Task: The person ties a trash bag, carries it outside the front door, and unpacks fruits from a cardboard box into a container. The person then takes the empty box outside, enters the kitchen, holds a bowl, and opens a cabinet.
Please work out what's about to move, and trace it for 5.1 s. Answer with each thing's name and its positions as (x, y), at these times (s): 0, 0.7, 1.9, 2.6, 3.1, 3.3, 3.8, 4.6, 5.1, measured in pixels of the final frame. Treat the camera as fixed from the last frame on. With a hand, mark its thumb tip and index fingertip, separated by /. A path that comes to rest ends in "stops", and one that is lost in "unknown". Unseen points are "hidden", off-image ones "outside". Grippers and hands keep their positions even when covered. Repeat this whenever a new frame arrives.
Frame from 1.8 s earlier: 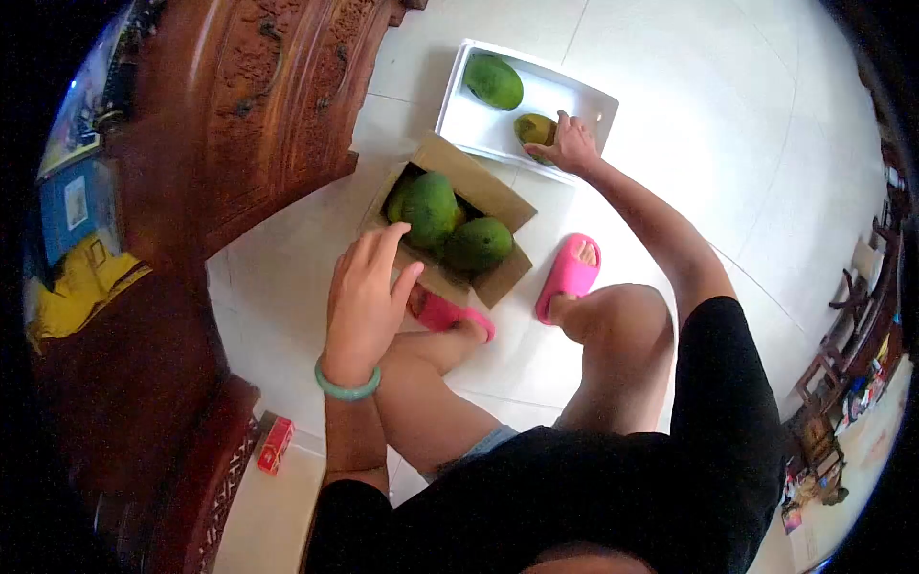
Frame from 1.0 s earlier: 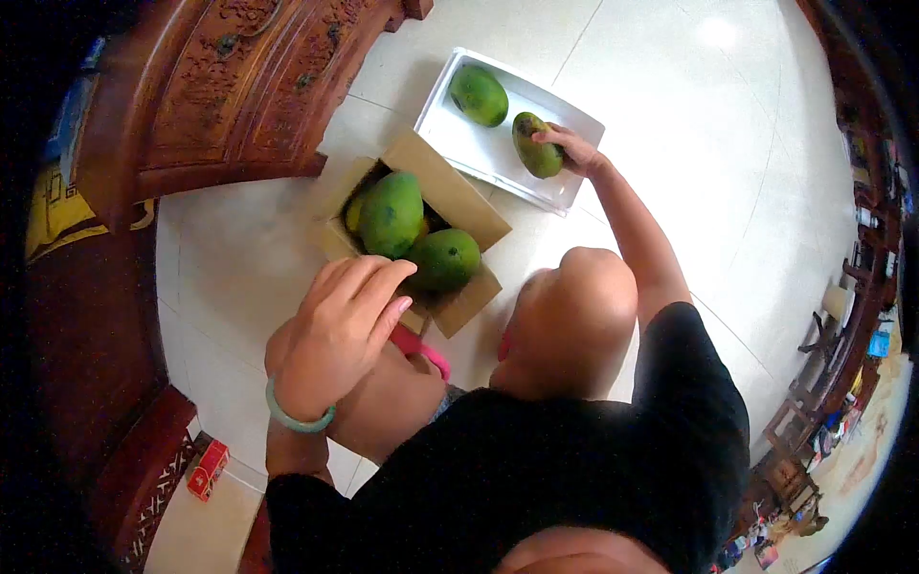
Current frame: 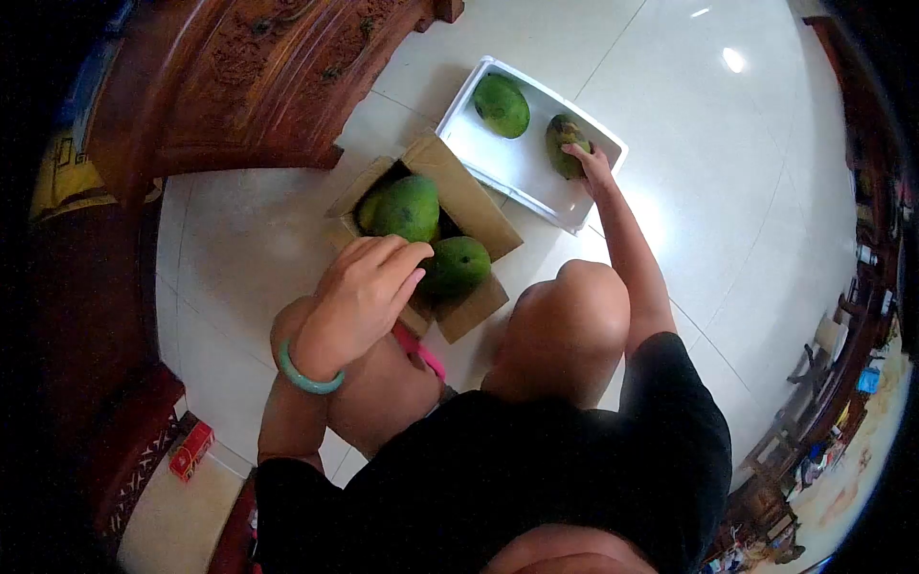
small green mango: (501, 105) (494, 100) (508, 120) (520, 109) stops
large green mango: (406, 210) (406, 210) (406, 210) (406, 210) (417, 212) (410, 210) (329, 217) (283, 232) (288, 220)
large dark green mango: (455, 267) (455, 267) (455, 267) (455, 267) (455, 267) (455, 267) (436, 272) (567, 180) (530, 202)
left hand: (416, 271)/(424, 251) (401, 268)/(410, 247) (371, 246)/(371, 225) (374, 231)/(369, 200) (435, 233)/(404, 176) (423, 223)/(403, 172) (269, 181)/(370, 151) (219, 207)/(295, 162) (233, 189)/(307, 158)
right hand: (567, 145)/(571, 143) (486, 133)/(516, 86) (515, 134)/(512, 127) (524, 169)/(516, 160) (501, 230)/(489, 213) (501, 229)/(490, 214) (461, 301)/(428, 257) (595, 167)/(533, 153) (541, 162)/(494, 180)

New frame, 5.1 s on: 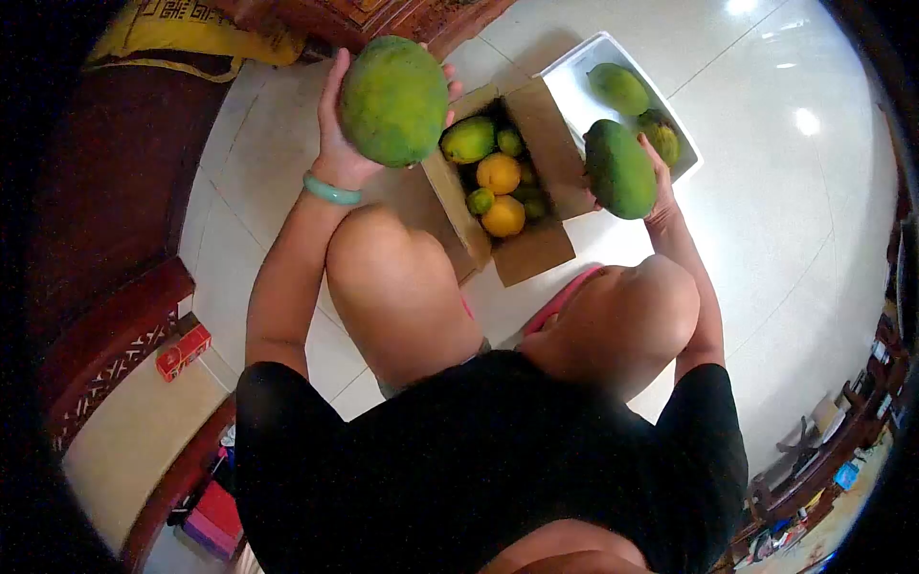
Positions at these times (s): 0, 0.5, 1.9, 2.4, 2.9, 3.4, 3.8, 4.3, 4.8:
blemished yellow-green mango: (659, 139) (659, 139) (659, 139) (662, 126) (658, 130) (653, 131) (653, 143) (706, 226) (689, 225)
large green mango: (393, 100) (439, 123) (464, 145) (468, 135) stops
large dark green mango: (620, 169) (625, 159) (548, 172) (565, 165) stops
left hand: (346, 52)/(432, 48) (421, 82)/(453, 87) (471, 106)/(476, 125) (466, 98)/(462, 133) (460, 100)/(428, 122) (452, 99)/(433, 104) (457, 103)/(439, 110) (459, 90)/(448, 94) (458, 91)/(451, 95)
right hand: (642, 133)/(593, 137) (659, 142)/(601, 138) (516, 169)/(514, 132) (644, 132)/(662, 123) (642, 144)/(684, 137) (633, 145)/(675, 146) (654, 139)/(656, 147) (704, 227)/(707, 226) (685, 222)/(692, 230)

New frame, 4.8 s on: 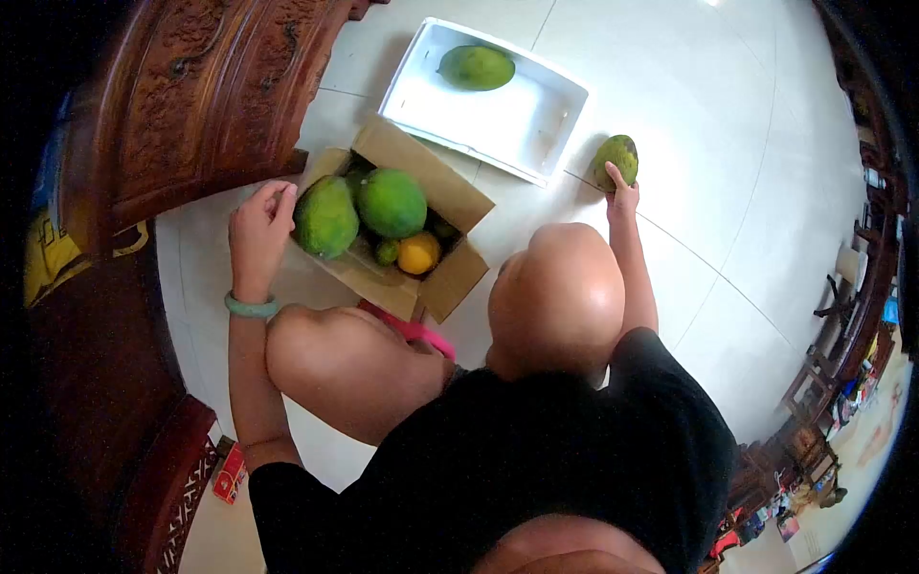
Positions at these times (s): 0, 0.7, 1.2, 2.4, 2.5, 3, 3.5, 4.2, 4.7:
small green mango: (477, 67) (477, 67) (475, 75) (595, 205) (595, 207) (597, 203) (611, 216) stops
large green mango: (326, 217) (326, 217) (326, 217) (450, 60) (455, 54) (430, 73) (441, 90) stops
large dark green mango: (391, 202) (391, 202) (391, 202) (391, 202) (391, 202) (391, 202) (391, 202) (426, 197) (430, 40)
left hand: (291, 188)/(292, 190) (295, 188)/(295, 191) (286, 208)/(284, 207) (464, 57)/(442, 56) (461, 38)/(442, 53) (406, 71)/(422, 76) (416, 80)/(410, 62) (331, 159)/(341, 165) (350, 200)/(339, 199)
right hand: (608, 165)/(622, 168) (517, 100)/(534, 60) (465, 83)/(454, 61) (580, 210)/(607, 201) (581, 209)/(608, 201) (582, 205)/(614, 195) (461, 224)/(444, 182) (442, 198)/(408, 159) (446, 22)/(444, 39)

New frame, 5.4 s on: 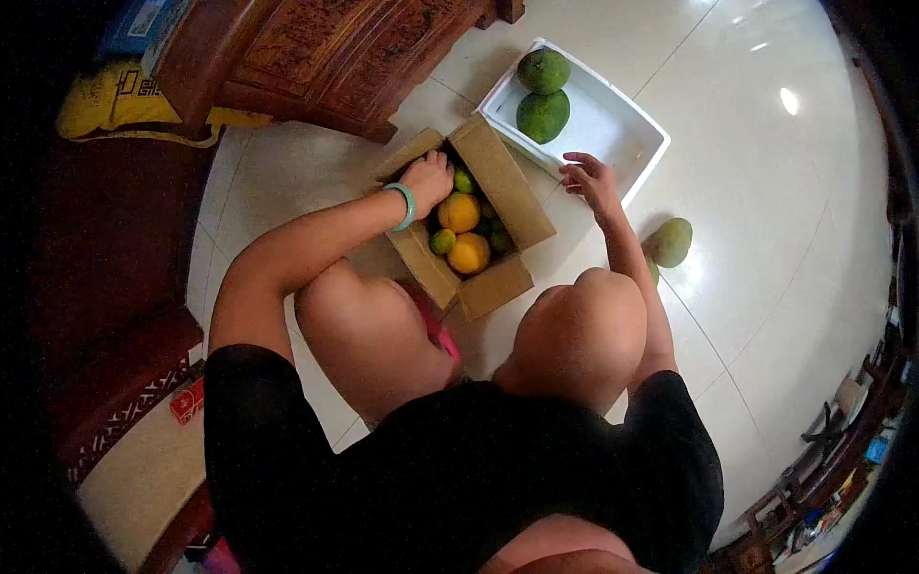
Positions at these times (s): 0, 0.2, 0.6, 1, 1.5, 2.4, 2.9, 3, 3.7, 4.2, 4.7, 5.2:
green mango with yellow blush: (427, 187) (427, 187) (429, 186) (482, 114) (512, 99) stops
yellow peach: (458, 212) (458, 212) (458, 212) (458, 212) (458, 212) (462, 210) (395, 183) (355, 183) (266, 162) (212, 255) (247, 226) (264, 195)
yellow peach: (468, 253) (468, 253) (468, 253) (468, 253) (468, 253) (468, 253) (458, 257) (448, 250) (328, 159) (278, 190) (325, 175) (351, 164)
left hand: (422, 195)/(441, 165) (421, 197)/(432, 179) (422, 192)/(439, 173) (483, 132)/(486, 92) (515, 104)/(509, 74) (475, 221)/(453, 205) (395, 193)/(397, 166) (340, 189)/(364, 167) (244, 163)/(297, 129) (204, 236)/(217, 211) (228, 218)/(257, 185) (238, 196)/(283, 155)
right hand: (572, 164)/(566, 157) (569, 170)/(562, 164) (563, 179)/(555, 174) (589, 178)/(581, 171) (599, 198)/(592, 192) (491, 249)/(483, 236) (468, 259)/(457, 243) (469, 262)/(458, 241) (330, 171)/(358, 81) (445, 210)/(423, 190) (429, 213)/(421, 189) (554, 156)/(545, 163)

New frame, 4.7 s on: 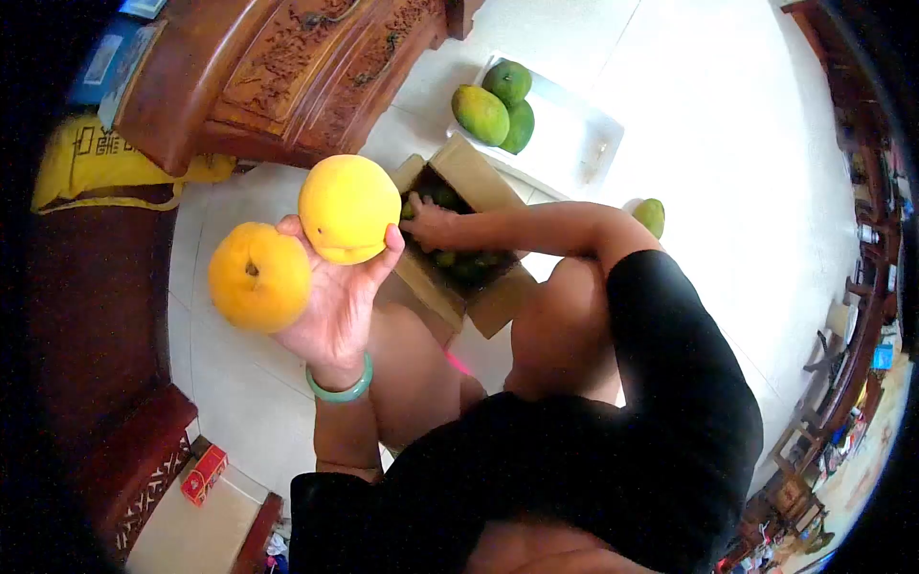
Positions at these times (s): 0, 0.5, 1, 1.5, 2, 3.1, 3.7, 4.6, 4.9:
yellow peach: (260, 277) (275, 239) (390, 169) (554, 139) (548, 155) stops
yellow peach: (349, 208) (377, 193) (486, 177) (604, 175) (585, 164) (582, 176) stops
small yellow citrus: hidden (559, 173) (540, 102) stops
handful of small green citrus: hidden hidden hidden hidden hidden hidden (445, 223) (587, 132) (587, 132)
handful of small green citrus: hidden hidden hidden hidden hidden hidden hidden (473, 282) (576, 143)
left hand: (242, 269)/(274, 226) (252, 242)/(301, 190) (349, 137)/(444, 137) (572, 112)/(558, 124) (560, 169)/(565, 145) (431, 244)/(446, 213) (437, 226)/(446, 215) (557, 126)/(550, 123) (463, 194)/(457, 210)
right hand: (417, 240)/(404, 217) (544, 163)/(534, 171) (549, 145)/(556, 117) (587, 190)/(604, 156) (579, 178)/(587, 145) (467, 268)/(454, 255) (448, 268)/(430, 260) (474, 284)/(445, 270) (576, 139)/(568, 121)

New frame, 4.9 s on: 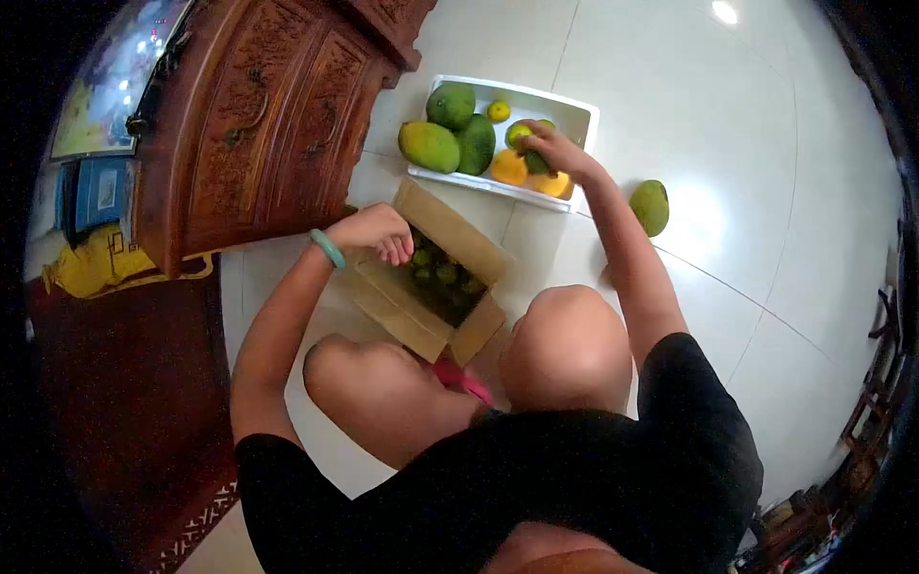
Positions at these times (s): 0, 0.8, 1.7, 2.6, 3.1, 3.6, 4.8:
small green citrus: hidden hidden (432, 272) (520, 136) stops
open cardboard box: (431, 276) (431, 276) (431, 276) (431, 276) (431, 276) (451, 282) (469, 258)
left hand: (409, 232)/(410, 247) (424, 244)/(420, 235) (425, 284)/(439, 265) (424, 262)/(415, 271) (425, 288)/(430, 254) (444, 289)/(440, 268) (492, 123)/(491, 115)
right hand: (517, 145)/(510, 126) (456, 283)/(447, 272) (539, 164)/(544, 144) (467, 296)/(452, 294) (456, 290)/(452, 272) (462, 275)/(476, 261) (515, 256)/(484, 243)

